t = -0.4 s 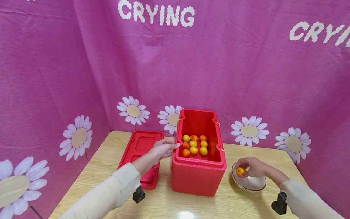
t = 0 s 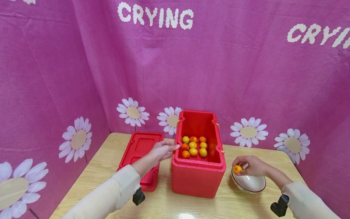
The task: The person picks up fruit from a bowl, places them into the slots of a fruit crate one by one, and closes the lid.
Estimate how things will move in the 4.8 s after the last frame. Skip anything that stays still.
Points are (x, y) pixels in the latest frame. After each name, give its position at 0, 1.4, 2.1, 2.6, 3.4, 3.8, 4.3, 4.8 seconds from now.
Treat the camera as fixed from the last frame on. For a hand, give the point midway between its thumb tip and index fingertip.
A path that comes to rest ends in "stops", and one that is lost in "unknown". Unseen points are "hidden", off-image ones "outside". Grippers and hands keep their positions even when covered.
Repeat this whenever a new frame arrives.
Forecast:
small orange fruit: (237, 170) (235, 156) (224, 147) (209, 136) (200, 138) (200, 140) hidden hidden
left hand: (179, 144) (179, 144) (179, 144) (179, 144) (179, 143) (179, 143) (167, 144) (144, 147)
right hand: (235, 168) (232, 155) (223, 145) (209, 134) (199, 137) (199, 137) (194, 137) (165, 137)

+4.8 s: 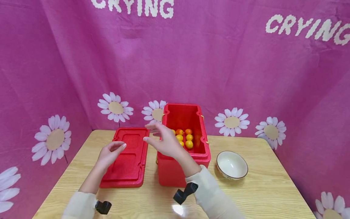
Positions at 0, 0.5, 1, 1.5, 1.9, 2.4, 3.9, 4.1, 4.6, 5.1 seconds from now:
red foam crate lid: (127, 155) (127, 155) (127, 155) (125, 156) (122, 148) (114, 137) (164, 125) (171, 126) (183, 121) (185, 111)
left hand: (129, 143) (115, 149) (113, 154) (113, 160) (109, 156) (97, 146) (145, 138) (151, 138) (162, 132) (163, 121)
right hand: (149, 132) (135, 143) (144, 154) (144, 160) (141, 154) (136, 149) (192, 134) (198, 134) (209, 131) (210, 122)

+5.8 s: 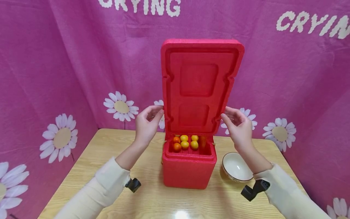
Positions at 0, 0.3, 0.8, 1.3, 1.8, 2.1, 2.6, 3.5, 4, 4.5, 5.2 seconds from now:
red foam crate lid: (197, 91) (204, 101) (200, 115) (193, 124) stops
left hand: (165, 109) (165, 107) (167, 115) (166, 121) (169, 123) (170, 122) (170, 122) (174, 124) (181, 138) (181, 140) (181, 143)
right hand: (223, 111) (225, 108) (225, 117) (221, 127) (216, 130) (215, 128) (214, 129) (211, 130) (203, 140) (204, 142) (203, 145)

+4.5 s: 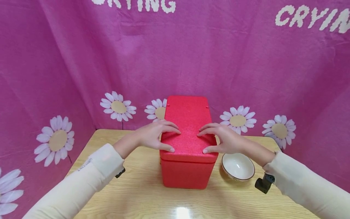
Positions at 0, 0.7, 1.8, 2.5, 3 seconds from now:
left hand: (179, 141) (179, 143) (183, 111) (181, 115) (181, 116)
right hand: (202, 142) (202, 145) (198, 116) stops

